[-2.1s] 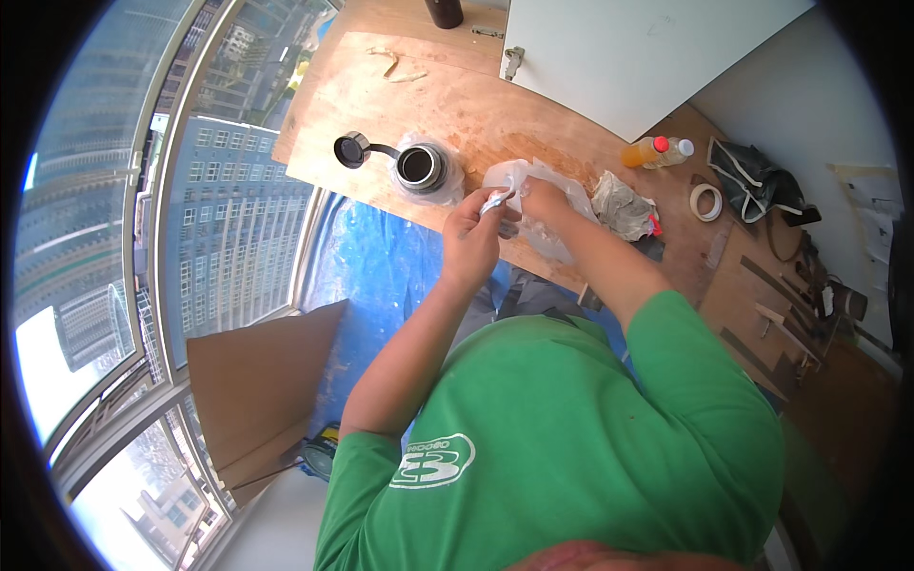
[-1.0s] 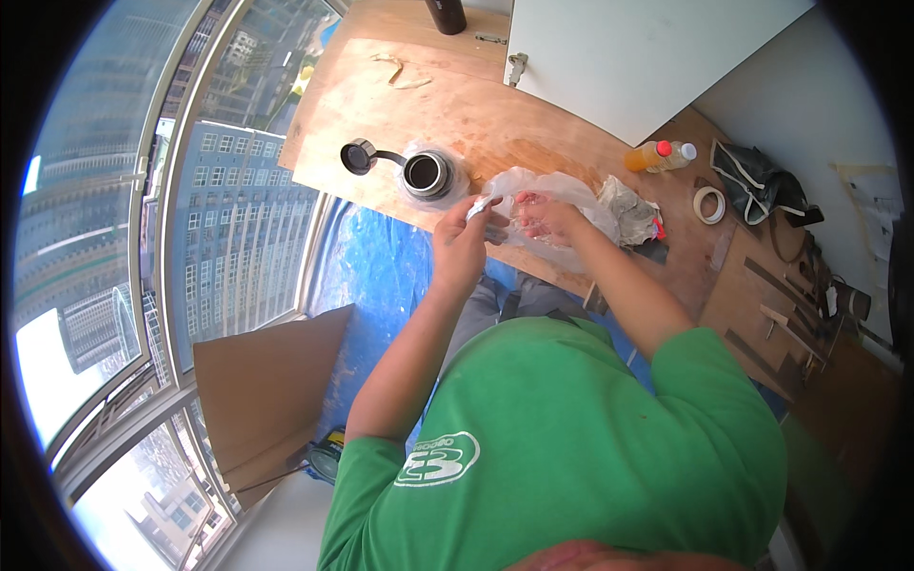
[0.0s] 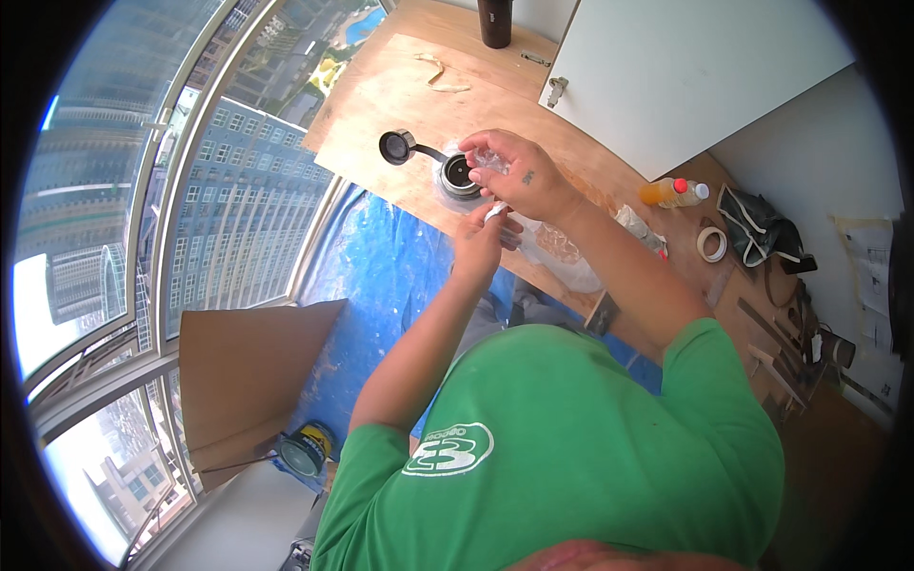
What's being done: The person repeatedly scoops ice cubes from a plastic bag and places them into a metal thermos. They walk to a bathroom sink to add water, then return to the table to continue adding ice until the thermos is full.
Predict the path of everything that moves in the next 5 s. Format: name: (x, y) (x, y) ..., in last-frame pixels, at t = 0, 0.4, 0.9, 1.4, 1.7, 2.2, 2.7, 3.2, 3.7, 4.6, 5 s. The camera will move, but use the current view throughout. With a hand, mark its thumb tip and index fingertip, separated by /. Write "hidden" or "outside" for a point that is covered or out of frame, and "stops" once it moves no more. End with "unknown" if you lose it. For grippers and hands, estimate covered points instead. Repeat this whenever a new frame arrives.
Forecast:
translucent plastic bag: (554, 251) (546, 252) (587, 224) (607, 217) (608, 216) (609, 220) (601, 218) (541, 227) (522, 217) stops
handful of ice cubes: hidden hidden hidden hidden hidden (538, 231) (549, 236) (569, 237) (483, 144) (463, 164) (460, 169)
left hand: (501, 211)/(513, 206) (497, 219)/(507, 213) (513, 217)/(521, 208) (518, 211)/(525, 203) (524, 208)/(531, 200) (515, 213)/(521, 200) (514, 210)/(519, 203) (492, 220)/(494, 211) (430, 171)/(431, 155) (448, 162)/(453, 151) (444, 168)/(445, 155)
right hand: (475, 174)/(464, 153) (478, 167)/(464, 157) (533, 221)/(531, 212) (513, 236)/(518, 215) (514, 233)/(512, 215) (533, 210)/(522, 214) (551, 208)/(538, 216) (585, 204)/(563, 210) (488, 106)/(469, 115) (460, 132)/(457, 143) (461, 134)/(452, 146)

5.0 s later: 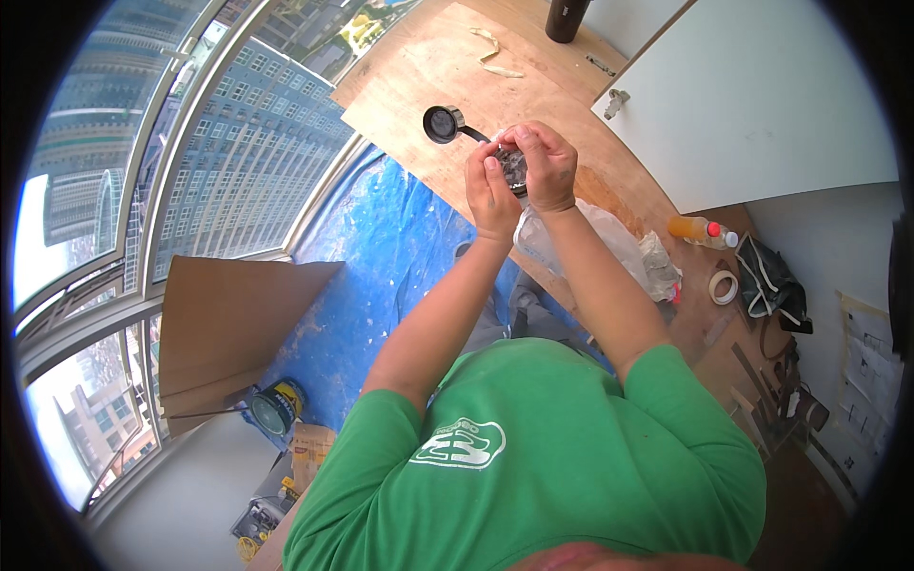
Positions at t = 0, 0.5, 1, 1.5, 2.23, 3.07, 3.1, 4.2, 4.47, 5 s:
translucent plastic bag: (591, 240) (591, 240) (591, 240) (591, 240) (591, 240) (591, 240) (591, 240) (624, 251) stops
handful of ice cubes: (511, 164) (518, 164) (519, 163) (526, 166) (548, 172) (566, 181) (566, 181) hidden hidden hidden
left hand: (491, 158)/(494, 144) (533, 171)/(511, 145) (525, 177)/(509, 149) (516, 195)/(520, 151) (511, 181)/(510, 165) (517, 197)/(526, 165) (516, 198)/(525, 165) (557, 254)/(558, 242) (558, 250)/(560, 235) (565, 251)/(568, 236)
right hand: (521, 128)/(508, 137) (536, 131)/(511, 139) (517, 159)/(519, 143) (523, 168)/(527, 153) (535, 171)/(534, 161) (552, 180)/(551, 169) (551, 178)/(550, 168) (563, 249)/(561, 241) (545, 245)/(548, 226) (532, 246)/(531, 233)

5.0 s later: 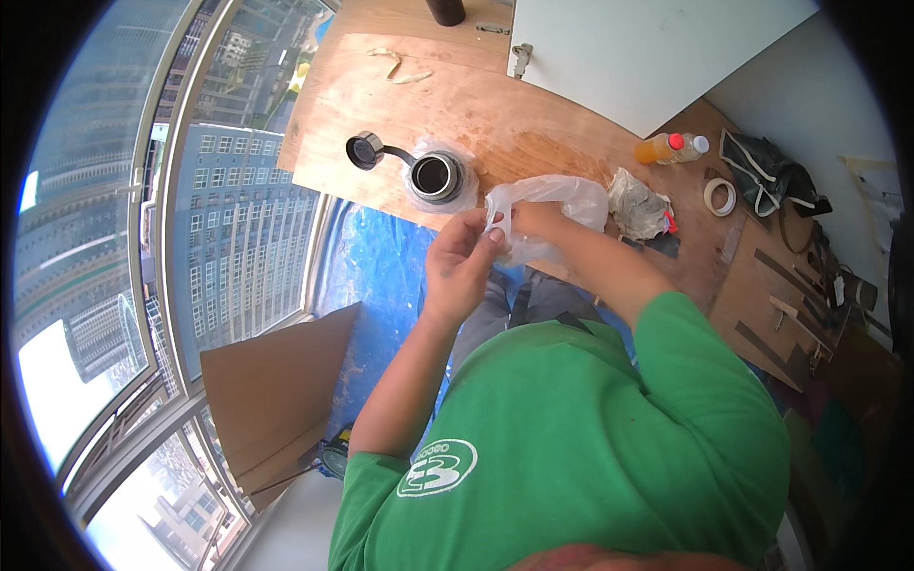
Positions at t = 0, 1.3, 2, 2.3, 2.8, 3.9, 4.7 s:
translucent plastic bag: (550, 211) (527, 220) (502, 241) (502, 241) (502, 241) (546, 215) (563, 202)
handful of ice cubes: hidden (563, 234) (449, 137) (438, 156) hidden hidden hidden
left hand: (499, 233)/(499, 217) (469, 205)/(473, 196) (390, 160)/(404, 140) (391, 154)/(413, 142) (376, 165)/(397, 147) (481, 228)/(492, 220) (517, 187)/(528, 183)
right hand: (508, 229)/(504, 216) (564, 202)/(552, 217) (448, 101)/(435, 119) (434, 123)/(429, 130) (414, 144)/(415, 163) (510, 228)/(500, 225) (489, 217)/(498, 216)

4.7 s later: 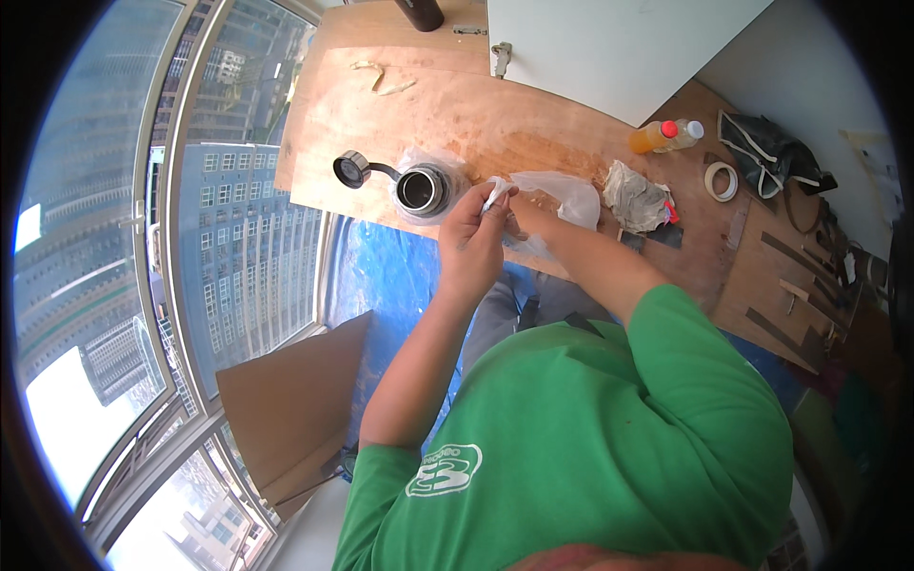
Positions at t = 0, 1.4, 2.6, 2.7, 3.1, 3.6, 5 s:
translucent plastic bag: (550, 208) (562, 221) (534, 226) (535, 235) (512, 249) (494, 264) (494, 264)
handful of ice cubes: hidden (525, 227) (536, 229) (539, 230) (541, 216) (456, 140) hidden
left hand: (502, 196)/(514, 190) (489, 214)/(502, 207) (475, 226)/(483, 215) (474, 236)/(486, 234) (484, 276)/(478, 279) (363, 216)/(370, 196) (368, 173)/(391, 150)
right hand: (487, 221)/(496, 219) (518, 200)/(508, 218) (538, 193)/(524, 208) (541, 192)/(526, 208) (545, 174)/(528, 188) (463, 99)/(441, 111) (407, 150)/(400, 182)

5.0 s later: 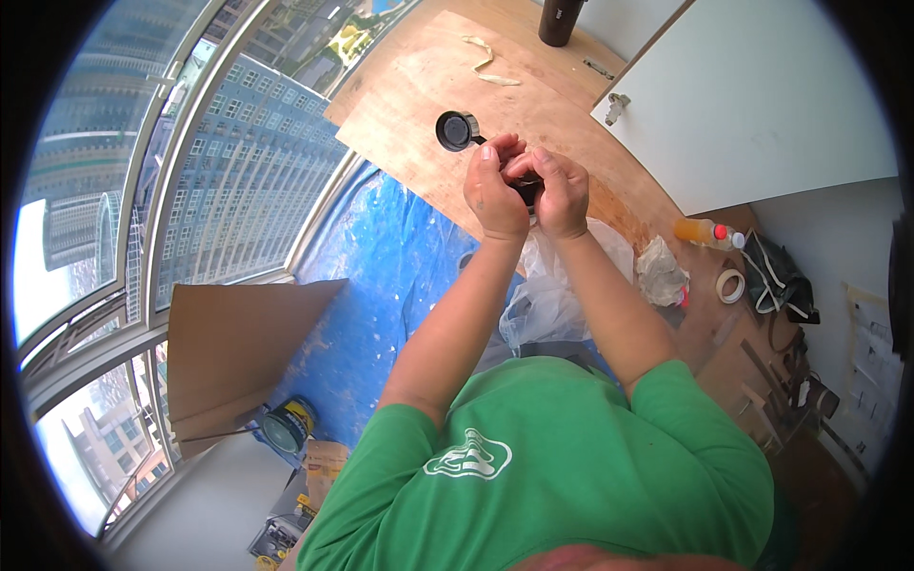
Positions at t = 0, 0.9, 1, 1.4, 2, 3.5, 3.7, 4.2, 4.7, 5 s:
translucent plastic bag: (554, 288) (582, 268) (595, 271) (638, 290) (635, 290) (645, 296) (627, 291) (605, 290) (570, 301) (568, 301)
handful of ice cubes: hidden hidden hidden hidden hidden (579, 273) (583, 277) (593, 286) hidden hidden
left hand: (482, 149)/(510, 139) (561, 278)/(556, 269) (571, 253)/(570, 255) (607, 268)/(610, 265) (595, 271)/(595, 268) (607, 248)/(605, 251) (588, 251)/(589, 252) (573, 264)/(571, 251) (561, 271)/(567, 254) (557, 280)/(565, 260)
right hand: (543, 150)/(514, 175) (573, 283)/(570, 275) (586, 272)/(584, 263) (577, 261)/(570, 256) (578, 275)/(572, 261) (581, 252)/(573, 260) (579, 258)/(575, 262) (589, 295)/(586, 288) (537, 207)/(526, 190) (532, 202)/(520, 191)

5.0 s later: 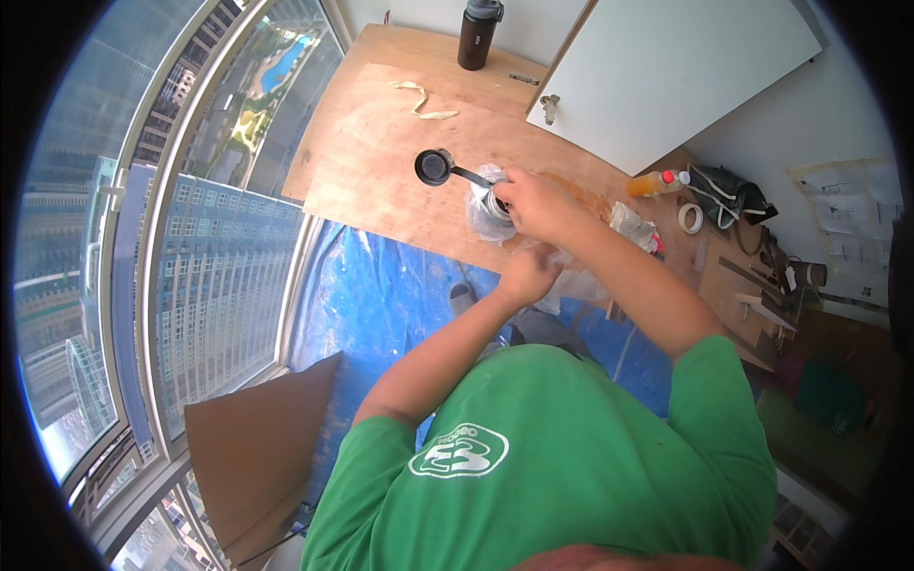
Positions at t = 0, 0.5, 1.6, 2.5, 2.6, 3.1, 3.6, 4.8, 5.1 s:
translucent plastic bag: (574, 280) (577, 280) (628, 246) (631, 249) (629, 249) (616, 248) (598, 242) (597, 252) (597, 252)
handful of ice cubes: hidden hidden hidden (566, 268) (567, 270) (576, 270) (595, 271) (533, 175) (525, 182)
left hand: (558, 267)/(556, 250) (555, 262)/(554, 249) (565, 236)/(570, 240) (572, 240)/(575, 246) (573, 240)/(576, 247) (576, 237)/(577, 247) (560, 228)/(560, 237) (481, 175)/(494, 167) (483, 172)/(499, 166)
right hand: (517, 209)/(504, 203) (522, 202)/(509, 196) (540, 249)/(535, 254) (566, 244)/(553, 252) (567, 244)/(553, 252) (574, 236)/(563, 243) (607, 241)/(593, 253) (547, 149)/(526, 157) (535, 154)/(517, 167)

